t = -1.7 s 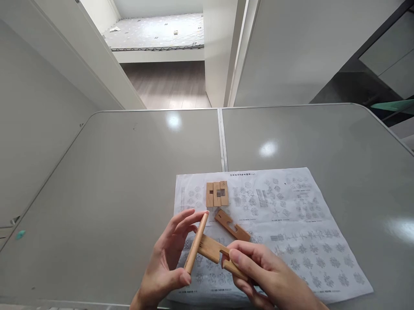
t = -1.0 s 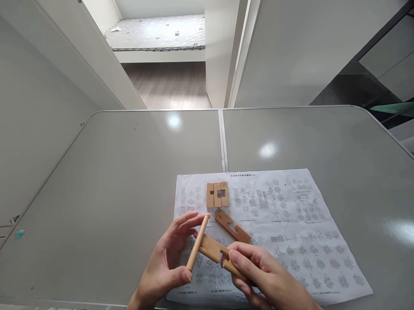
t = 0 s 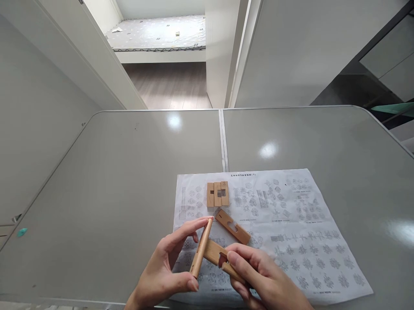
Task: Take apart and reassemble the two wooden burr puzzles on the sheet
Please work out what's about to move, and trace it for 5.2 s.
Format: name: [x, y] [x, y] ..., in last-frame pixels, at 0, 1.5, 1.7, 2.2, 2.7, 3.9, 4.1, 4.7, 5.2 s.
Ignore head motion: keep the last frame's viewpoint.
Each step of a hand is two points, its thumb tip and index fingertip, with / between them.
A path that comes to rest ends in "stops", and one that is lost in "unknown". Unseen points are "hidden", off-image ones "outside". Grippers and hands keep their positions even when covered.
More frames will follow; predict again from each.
flat wooden slat marked 2: [202, 248] [210, 259] [210, 267] [213, 265] [212, 268] [213, 271] [214, 274] [194, 230] [195, 229]
flat wooden slat with side notch: [223, 257] [224, 264] [224, 271] [222, 266] [221, 267] [219, 266] [214, 265] [202, 241] [202, 241]
left hand: [194, 293]/[205, 224] outside/[212, 232] outside/[212, 241] outside/[212, 237] outside/[214, 239] [199, 285]/[218, 239] [209, 283]/[213, 259] [183, 222]/[199, 238] [185, 221]/[199, 238]
right hand: [226, 250]/[226, 274] [228, 257]/[230, 281] [226, 266]/[226, 289] [226, 259]/[227, 283] [223, 261]/[221, 282] [226, 255]/[229, 277] [223, 257]/[226, 279] [238, 234]/[237, 227] [239, 234]/[236, 235]

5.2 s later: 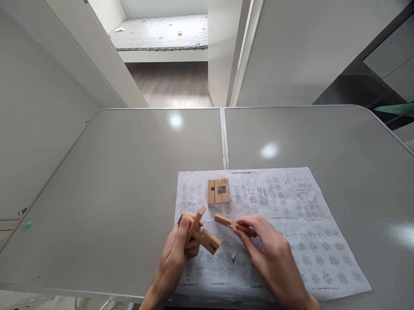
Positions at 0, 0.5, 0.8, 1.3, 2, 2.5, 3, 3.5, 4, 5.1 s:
flat wooden slat marked 2: [195, 224] [208, 242] [206, 245] [225, 246] [202, 243] [219, 239] [222, 244] [220, 259] [259, 219] [303, 171]
flat wooden slat with side notch: [202, 235] [215, 256] [215, 265] [214, 274] [211, 260] [215, 264] [219, 266] [214, 265] [263, 229] [301, 170]
flat wooden slat marked 1: [234, 226] [236, 230] [229, 239] [223, 248] [220, 231] [212, 244] [210, 248] [204, 258] [250, 219] [299, 173]
left hand: [185, 216]/[199, 233] [204, 225]/[209, 246] [208, 227]/[206, 250] [206, 229]/[206, 254] [204, 223]/[205, 242] [207, 223]/[204, 242] [211, 219]/[214, 239] [210, 219]/[210, 238] [209, 214]/[218, 219] [212, 220]/[216, 230]
right hand: [238, 230]/[236, 231] [240, 220]/[233, 224] [229, 228]/[224, 235] [229, 237]/[222, 240] [228, 225]/[219, 232] [223, 229]/[219, 241] [223, 235]/[227, 239] [224, 244]/[229, 248] [270, 217]/[268, 223] [305, 175]/[317, 180]

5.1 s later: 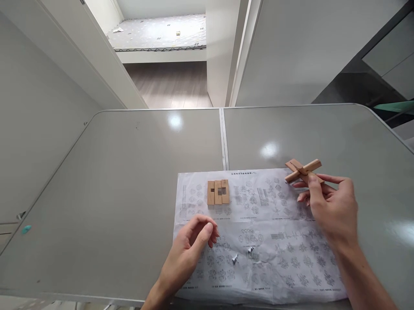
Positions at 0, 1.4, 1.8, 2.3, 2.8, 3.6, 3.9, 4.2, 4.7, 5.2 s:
small wooden block with narrow notch: [211, 193] [206, 193] [209, 188] [206, 184] [206, 189] [208, 189] [208, 189] [209, 190] [212, 182] [210, 184]
small wooden block with wide notch: [226, 192] [229, 191] [233, 186] [218, 187] [206, 190] [207, 189] [207, 190] [207, 192] [210, 184] [210, 185]
left hand: [212, 223]/[216, 232] [210, 209]/[207, 182] [206, 203]/[214, 176] [192, 176]/[219, 183] [193, 182]/[222, 188] [191, 188]/[223, 189] [192, 189]/[221, 188] [192, 191]/[225, 190] [213, 183]/[223, 184] [215, 184]/[219, 187]
right hand: [305, 175]/[317, 180] [230, 201]/[227, 181] [230, 201]/[229, 170] [218, 202]/[211, 171] [210, 203]/[198, 177] [213, 200]/[199, 180] [213, 202]/[199, 180] [211, 204]/[200, 181] [217, 190]/[204, 180] [219, 190]/[205, 184]

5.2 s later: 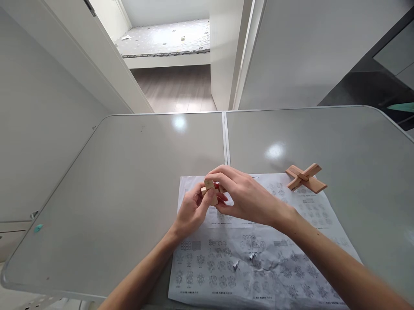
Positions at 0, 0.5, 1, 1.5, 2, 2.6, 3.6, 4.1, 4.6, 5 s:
small wooden block with narrow notch: [211, 189] [211, 190] [218, 189] [212, 188] [208, 188] [204, 184] [205, 193] [206, 192] [214, 197] [213, 199]
small notched wooden block: hidden hidden hidden hidden hidden [219, 197] [214, 181] [217, 178] [215, 185] [218, 186]
small wooden block with wide notch: [211, 191] [210, 191] [210, 190] [210, 191] [207, 189] [197, 179] [201, 181] [201, 181] [201, 186] [201, 189]
left hand: [216, 190]/[221, 192] [213, 188]/[220, 189] [209, 185]/[220, 188] [210, 186]/[218, 186] [212, 186]/[216, 188] [197, 177]/[201, 179] [195, 180]/[203, 178] [195, 179]/[202, 178] [205, 188]/[205, 183] [207, 188]/[206, 181]
right hand: [220, 194]/[207, 189] [217, 193]/[206, 187] [219, 194]/[208, 186] [219, 191]/[208, 189] [213, 193]/[203, 187] [219, 208]/[221, 197] [214, 168]/[210, 194] [213, 185]/[223, 193] [220, 186]/[234, 202] [219, 194]/[216, 185]

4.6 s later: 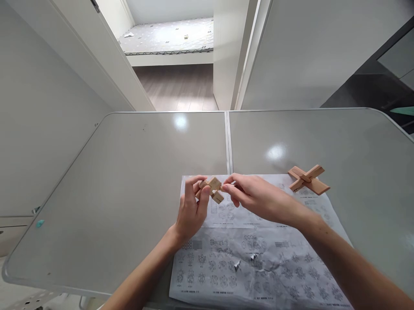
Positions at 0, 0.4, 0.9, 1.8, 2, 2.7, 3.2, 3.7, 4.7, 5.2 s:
small wooden block with wide notch: [204, 185] [203, 187] [207, 189] [208, 190] [208, 190] [208, 190] [206, 189] [206, 193] [204, 192] [204, 195]
left hand: [207, 187]/[207, 182] [209, 187]/[208, 180] [218, 197]/[216, 182] [227, 208]/[218, 182] [227, 207]/[217, 181] [228, 207]/[215, 181] [226, 208]/[215, 182] stops
right hand: [222, 185]/[236, 202] [221, 193]/[218, 184] [220, 191]/[215, 183] [222, 190]/[215, 182] [222, 190]/[215, 183] [221, 188]/[215, 181] [221, 186]/[216, 180] [219, 190]/[216, 183] [221, 193]/[219, 185] [221, 194]/[218, 187]

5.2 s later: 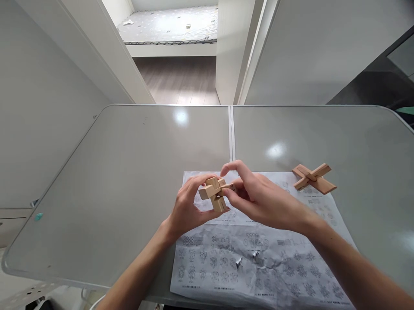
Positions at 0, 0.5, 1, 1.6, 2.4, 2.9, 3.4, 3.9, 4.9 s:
small wooden block with narrow notch: [217, 199] [215, 198] [212, 189] [211, 186] [221, 195] [214, 196] [213, 195] [212, 199] [280, 172]
small notched wooden block: [220, 187] [219, 187] [220, 185] [219, 187] [222, 185] [217, 183] [215, 182] [217, 190] [282, 171]
small wooden block with wide notch: [207, 192] [205, 192] [202, 189] [202, 189] [212, 188] [203, 184] [204, 184] [204, 193] [289, 170]
left hand: [227, 206]/[217, 180] [226, 205]/[216, 181] [211, 188]/[214, 176] [211, 189]/[214, 179] [229, 206]/[223, 177] [225, 205]/[216, 175] [224, 209]/[220, 179] [225, 220]/[220, 179] [213, 181]/[214, 177]
right hand: [225, 191]/[222, 184] [224, 192]/[223, 184] [219, 190]/[219, 183] [217, 192]/[215, 184] [223, 192]/[221, 185] [220, 186]/[217, 184] [218, 184]/[225, 197] [219, 186]/[227, 207] [281, 176]/[286, 184]

